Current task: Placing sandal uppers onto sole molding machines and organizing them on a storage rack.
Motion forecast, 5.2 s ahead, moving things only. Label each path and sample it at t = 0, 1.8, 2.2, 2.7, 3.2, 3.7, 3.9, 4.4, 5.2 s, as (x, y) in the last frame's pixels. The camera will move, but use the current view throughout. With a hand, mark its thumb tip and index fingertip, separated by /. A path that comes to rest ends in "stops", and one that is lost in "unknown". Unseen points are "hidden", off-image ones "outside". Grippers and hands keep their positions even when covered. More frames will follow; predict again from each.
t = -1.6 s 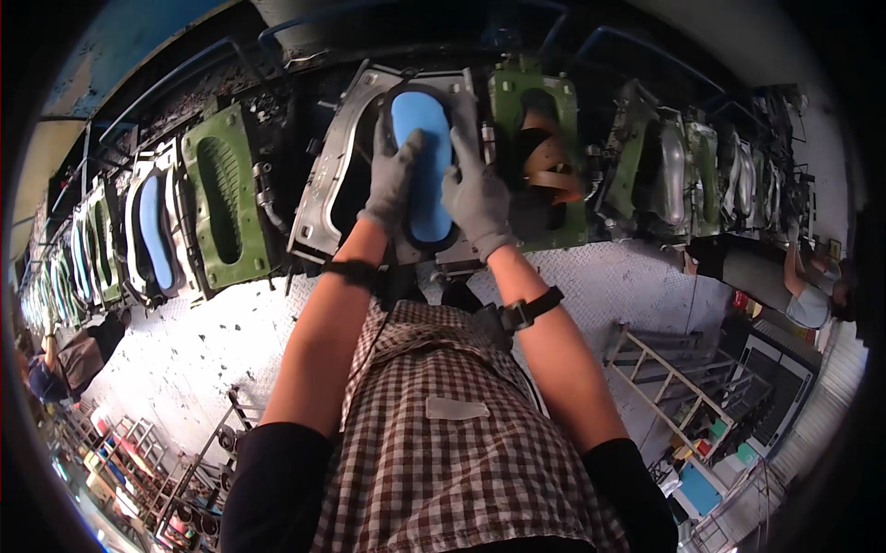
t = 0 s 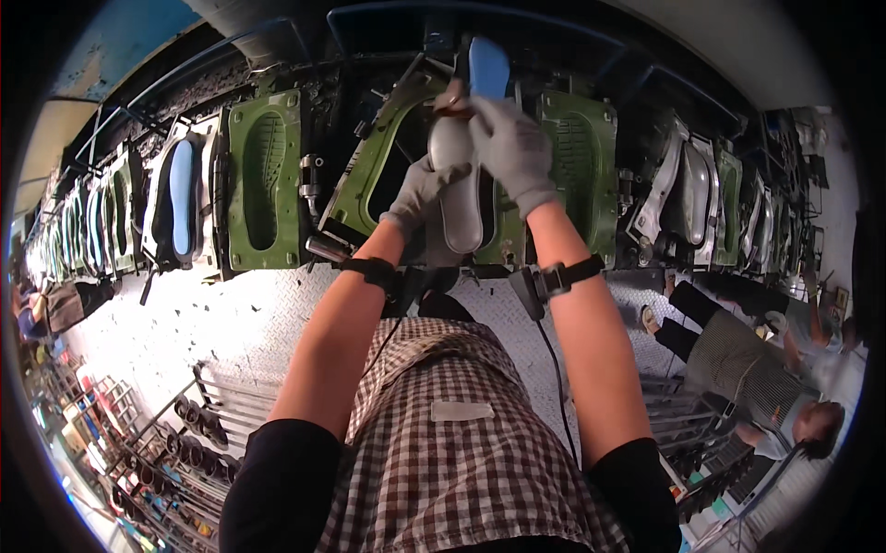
brown sandal upper with blue insole: (478, 90) (231, 200) stops
brown sandal upper with blue insole: hidden hidden hidden hidden hidden (261, 438) (267, 435) (280, 427) (265, 381)
brown sandal upper with blue insole: hidden hidden hidden hidden hidden hidden hidden (284, 442) (288, 401)
brown sandal upper with blue insole: hidden hidden hidden hidden hidden (231, 435) (231, 435) (252, 415) (279, 383)
brown sandal upper with blue insole: hidden hidden hidden hidden hidden (215, 431) (215, 431) (235, 403) (301, 374)
left hand: (467, 165)/(463, 161) (438, 265)/(413, 239) (409, 414)/(395, 409) (376, 466)/(377, 458) (280, 447)/(285, 440) (257, 433)/(270, 431) (268, 447)/(279, 451) (284, 432)/(288, 430) (263, 402)/(262, 389)
right hand: (475, 117)/(475, 100) (410, 401)/(406, 387) (447, 551)/(419, 552) (323, 463)/(314, 449) (267, 419)/(261, 406) (235, 419)/(222, 413) (237, 436)/(224, 434) (251, 408)/(255, 398) (315, 390)/(305, 365)

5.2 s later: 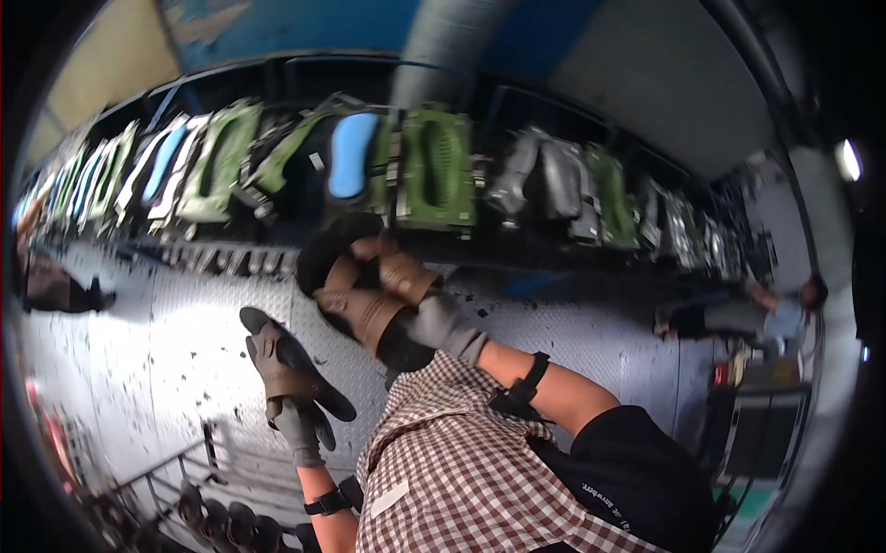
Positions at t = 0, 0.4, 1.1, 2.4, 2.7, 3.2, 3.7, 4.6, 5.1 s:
brown sandal upper with blue insole: (288, 371) (490, 245) (644, 208) (553, 185) (547, 201) (561, 180) (576, 175) (614, 179) (614, 179)
brown sandal upper with blue insole: (316, 391) (504, 277) (648, 229) (667, 221) (667, 221) (667, 221) (666, 218) (647, 200) (646, 228)
brown sandal upper with blue insole: (357, 307) (587, 258) (670, 223) (684, 231) stops
brown sandal upper with blue insole: (401, 274) (620, 261) (691, 233) (699, 241) stops
left hand: (283, 393)/(282, 381) (472, 283)/(469, 274) (654, 226)/(643, 228) (526, 214)/(522, 216) (537, 205)/(520, 197) (562, 164)/(537, 151) (574, 181)/(555, 164) (660, 255)/(653, 246) (661, 273)/(661, 258)
right hand: (395, 314)/(393, 284) (607, 274)/(615, 262) (697, 242)/(701, 245) (551, 211)/(549, 204) (551, 216)/(550, 205) (569, 193)/(575, 173) (664, 229)/(674, 230) (669, 229)/(664, 220) (669, 247)/(664, 243)

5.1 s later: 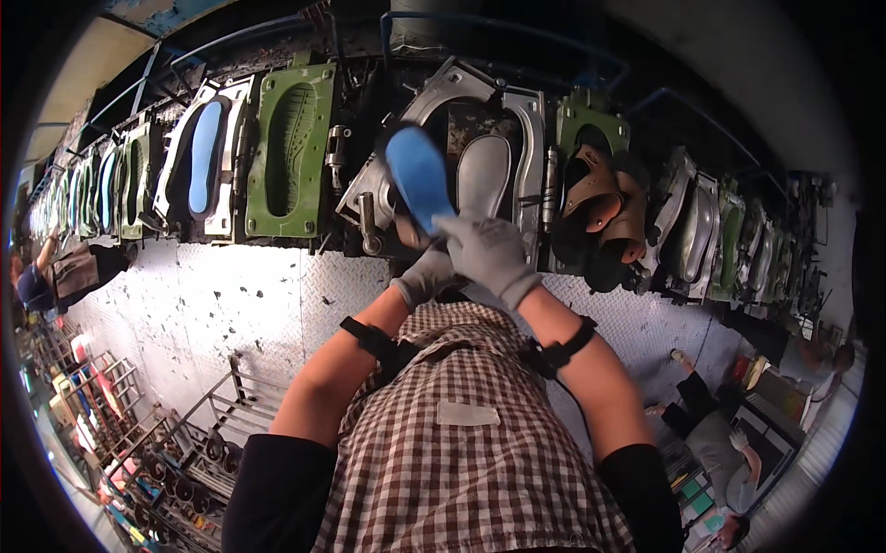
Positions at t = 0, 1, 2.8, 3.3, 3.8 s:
brown sandal upper with blue insole: (419, 182) (458, 195) (491, 165) stops
left hand: (478, 269)/(487, 240) (465, 278)/(467, 261) (328, 38)/(328, 38) (344, 21)/(344, 24) (358, 40)/(359, 36)
right hand: (456, 233)/(448, 221) (463, 257)/(463, 235) (604, 244)/(607, 221) (582, 220)/(593, 198) (602, 221)/(606, 202)

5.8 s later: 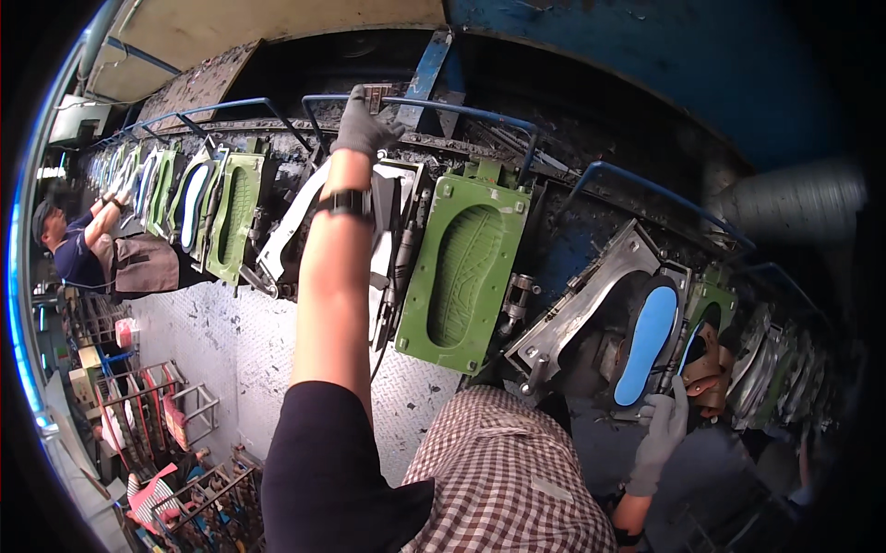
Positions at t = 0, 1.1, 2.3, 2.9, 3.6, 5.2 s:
brown sandal upper with blue insole: (702, 362) (696, 374) (777, 385) (743, 421) (760, 414) (760, 417)
brown sandal upper with blue insole: (716, 387) (722, 410) (796, 451) (796, 451) (796, 451) (792, 436)
left hand: (377, 101)/(371, 85) (689, 393)/(697, 357) (759, 404)/(753, 395) (754, 410)/(744, 389) (767, 403)/(755, 374) (760, 469)/(765, 461)
right hand: (666, 397)/(677, 378) (707, 427)/(733, 413) (769, 416)/(777, 402) (751, 434)/(758, 418) (762, 426)/(774, 408) (779, 460)/(780, 453)

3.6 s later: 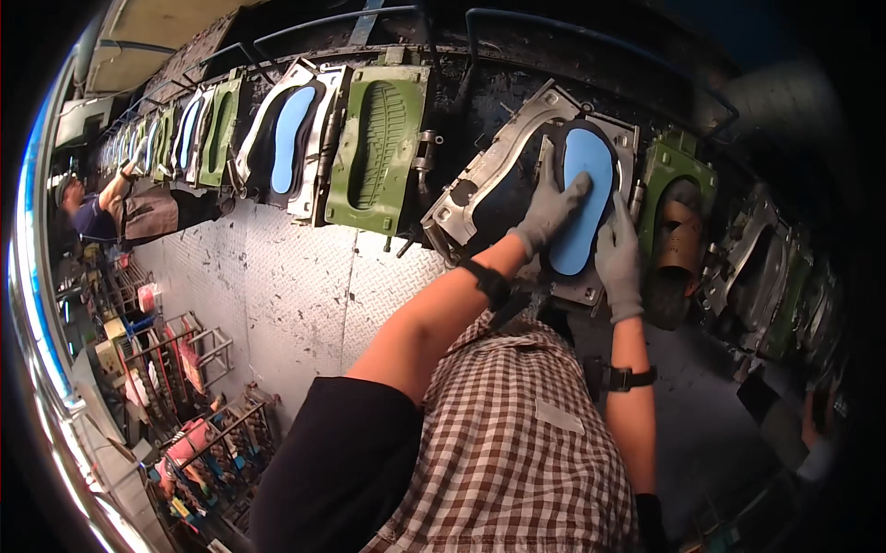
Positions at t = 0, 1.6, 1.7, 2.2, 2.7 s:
brown sandal upper with blue insole: (674, 249) (749, 284) (752, 294) (757, 285) (756, 275)
left hand: (586, 180)/(550, 148) (710, 347)/(718, 335) (722, 343)/(721, 328) (764, 271)/(755, 255) (726, 279)/(734, 250)
right hand: (610, 228)/(620, 192) (734, 326)/(733, 315) (744, 329)/(741, 316) (763, 291)/(776, 272) (775, 305)/(782, 285)

